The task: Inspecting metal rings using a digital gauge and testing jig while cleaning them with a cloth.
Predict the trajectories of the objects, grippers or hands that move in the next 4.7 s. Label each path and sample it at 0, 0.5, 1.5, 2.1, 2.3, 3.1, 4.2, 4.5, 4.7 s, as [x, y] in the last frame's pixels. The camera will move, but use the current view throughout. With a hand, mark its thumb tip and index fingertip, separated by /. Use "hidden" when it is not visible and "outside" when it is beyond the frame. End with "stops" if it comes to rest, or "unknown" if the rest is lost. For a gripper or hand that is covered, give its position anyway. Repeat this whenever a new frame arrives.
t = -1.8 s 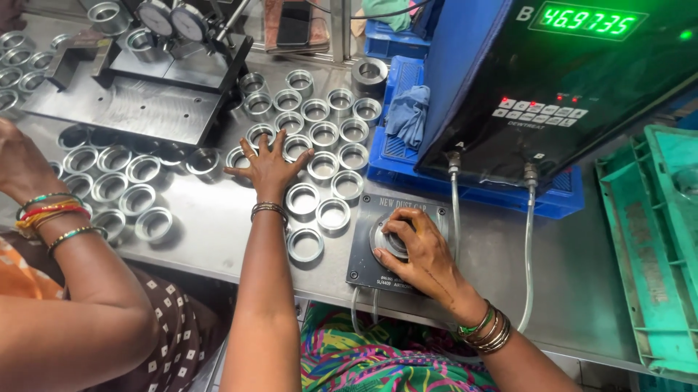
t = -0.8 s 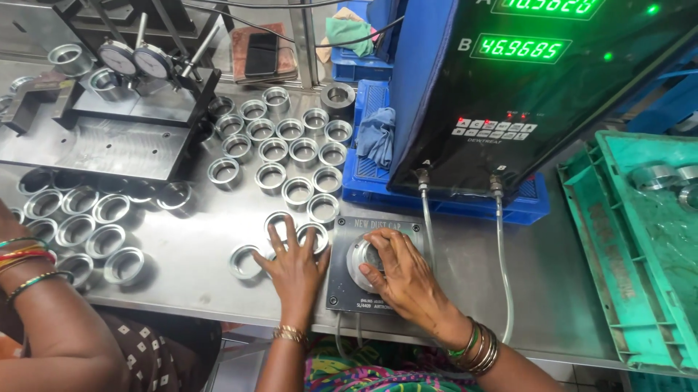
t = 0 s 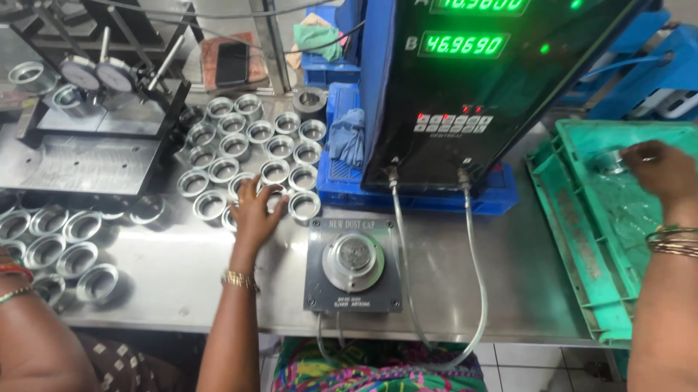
shiny metal ring: [353, 256] [358, 252] [246, 243] [224, 237] stops
shiny metal ring: hidden hidden [625, 165] [660, 153] [608, 168] [337, 249] [351, 252] stops
left hand: [298, 212]/[287, 189] [364, 281]/[356, 230] [270, 248]/[248, 226] [342, 220]/[347, 221] [335, 218]/[346, 221] [291, 215]/[320, 210] [378, 278]/[356, 225] [364, 281]/[364, 235] [376, 281]/[359, 227]
right hand: [625, 149]/[630, 153] [587, 177]/[587, 168] [659, 142]/[642, 154] [689, 154]/[659, 155] [657, 162]/[628, 158] [342, 276]/[334, 237] [549, 248]/[568, 244] [595, 199]/[611, 186] [580, 195]/[600, 183]

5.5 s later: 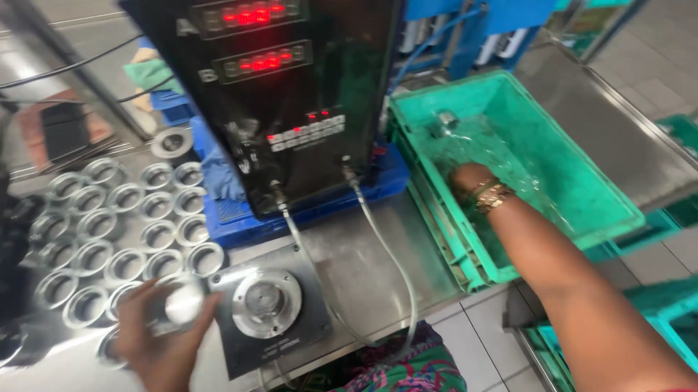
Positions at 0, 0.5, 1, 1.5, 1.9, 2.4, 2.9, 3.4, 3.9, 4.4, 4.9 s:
shiny metal ring: [180, 302] [163, 340] [138, 360] stops
shiny metal ring: hidden [509, 136] [248, 289] [201, 335] [224, 325] [254, 302] [257, 307] [201, 320] [158, 358] [59, 389] [59, 389]
shiny metal ring: [444, 123] [444, 123] [444, 123] [444, 123] [444, 123] [443, 130] [449, 130] [460, 129] [317, 230] [239, 312] [255, 312]
left hand: [216, 297]/[175, 290] [153, 311]/[136, 308] [188, 297]/[205, 282] [160, 313]/[186, 295] [287, 316]/[241, 280] [276, 327]/[231, 281] [302, 320]/[268, 273] [265, 310]/[217, 281] [215, 336]/[182, 325] [222, 317]/[218, 298] [287, 317]/[246, 280]
right hand: [460, 193]/[460, 189] [482, 159]/[487, 129] [263, 303]/[248, 253] [246, 341]/[220, 293] [414, 104]/[416, 102] [456, 144]/[448, 119] [450, 123]/[463, 117] [473, 102]/[463, 111] [328, 245]/[336, 218] [254, 340]/[230, 317] [355, 229]/[357, 206]

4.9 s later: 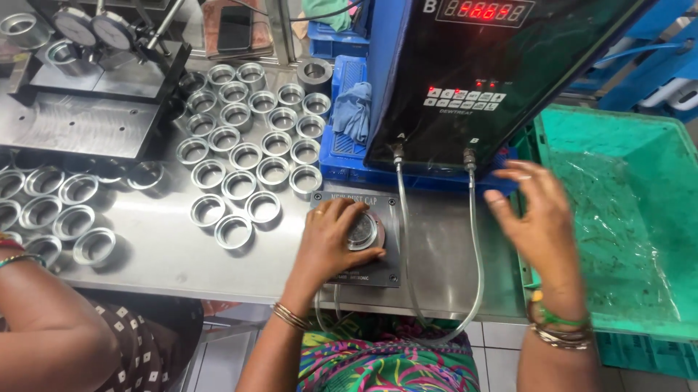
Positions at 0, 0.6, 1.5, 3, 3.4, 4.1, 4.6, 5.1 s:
blue cloth: [352, 111] [352, 111] [352, 111] [314, 127] [353, 231] [307, 199] [312, 266] [429, 193]
shiny metal ring: [360, 231] [361, 233] [340, 212] [277, 215] stops
left hand: [381, 249]/[360, 201] [383, 263]/[374, 202] [368, 233]/[343, 191] [282, 103]/[293, 95] [358, 203]/[368, 186] [356, 230]/[347, 201] [352, 277]/[348, 247] [316, 236]/[351, 218]
right hand: [485, 199]/[497, 179] [528, 238]/[574, 214] [527, 238]/[572, 216] [530, 233]/[576, 212] [526, 230]/[574, 208] [526, 231]/[573, 210] [468, 246]/[466, 225] [408, 207]/[440, 155]

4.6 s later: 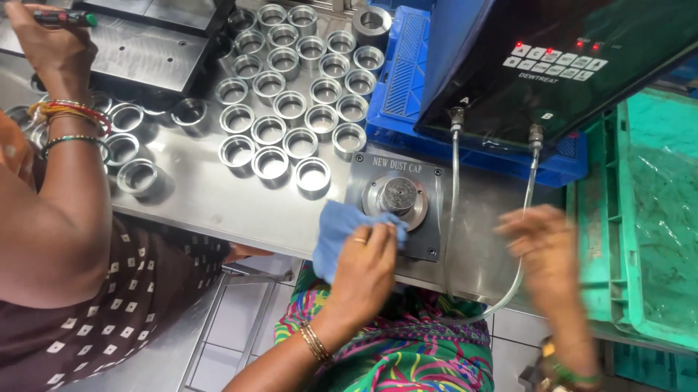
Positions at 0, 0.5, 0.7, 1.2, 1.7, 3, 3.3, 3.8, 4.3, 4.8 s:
blue cloth: [347, 234] [494, 175] [424, 168] [429, 225] [398, 251] [402, 213] [415, 245] [392, 193] [389, 190] [399, 191]
left hand: [388, 252]/[388, 220] [368, 203]/[405, 190] [340, 182]/[368, 173] [346, 178]/[374, 174] [320, 178]/[357, 168] [340, 181]/[363, 172] [344, 180]/[367, 172] [332, 186]/[345, 165] [334, 184]/[351, 167] [326, 184]/[343, 165]
right hand: [524, 238]/[521, 215] [467, 187]/[517, 132] [401, 187]/[393, 157] [396, 256]/[418, 226] [431, 253]/[421, 223] [384, 158]/[396, 176] [417, 187]/[421, 202] [353, 208]/[357, 189] [355, 208]/[362, 191] [370, 225]/[364, 203]

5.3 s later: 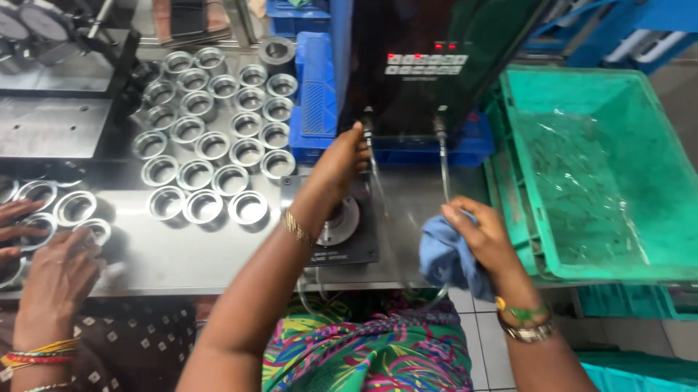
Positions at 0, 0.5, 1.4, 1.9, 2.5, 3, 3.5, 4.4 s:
blue cloth: [453, 256] [389, 237] [488, 211] [468, 211] [468, 211] [468, 211] [468, 211] [444, 203]
shiny metal ring: hidden hidden hidden hidden [367, 206] [311, 211] [325, 216] [325, 223]
green plastic crate: [594, 174] [594, 174] [594, 174] [594, 174] [594, 174] [594, 174] [593, 182] [630, 159]
clear air hose: [385, 218] [392, 192] [425, 221] [342, 179] stops
left hand: [359, 126]/[370, 137] [378, 117]/[376, 130] [387, 117]/[357, 111] [328, 174]/[320, 169] [266, 188]/[287, 181] [274, 188]/[288, 180] [336, 240]/[322, 195] [347, 243]/[330, 194]
right hand: [442, 213]/[437, 224] [381, 191]/[379, 199] [491, 202]/[500, 189] [543, 219]/[534, 229] [356, 224]/[369, 195] [301, 235]/[301, 193] [506, 202]/[534, 180] [448, 233]/[455, 208]

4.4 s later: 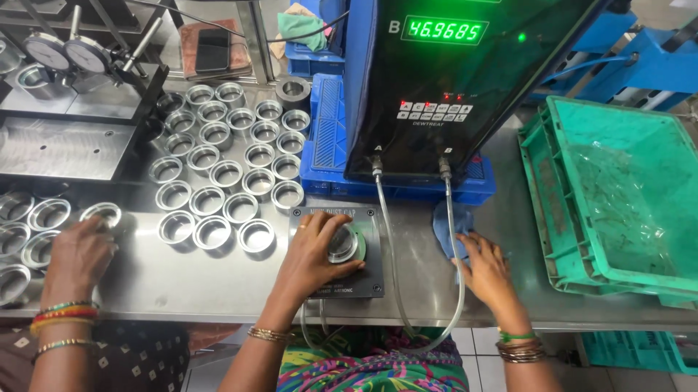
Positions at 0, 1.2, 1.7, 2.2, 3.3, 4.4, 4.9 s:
blue cloth: [453, 229] [505, 232] stops
shiny metal ring: [340, 244] [169, 261] stops
clear air hose: [392, 250] [385, 242] [405, 247] [414, 246] [419, 249] [419, 257] [419, 256]
left hand: [362, 264]/[346, 216] [370, 159]/[372, 158] [382, 154]/[373, 156] [376, 159]/[369, 152] [378, 152]/[358, 148] [383, 156]/[362, 153] [383, 154]/[365, 153]
right hand: [457, 258]/[464, 233] [437, 248]/[413, 229] [417, 259]/[404, 262] [428, 267]/[414, 270] [441, 274]/[426, 272] [437, 286]/[423, 282] [438, 287]/[423, 281]

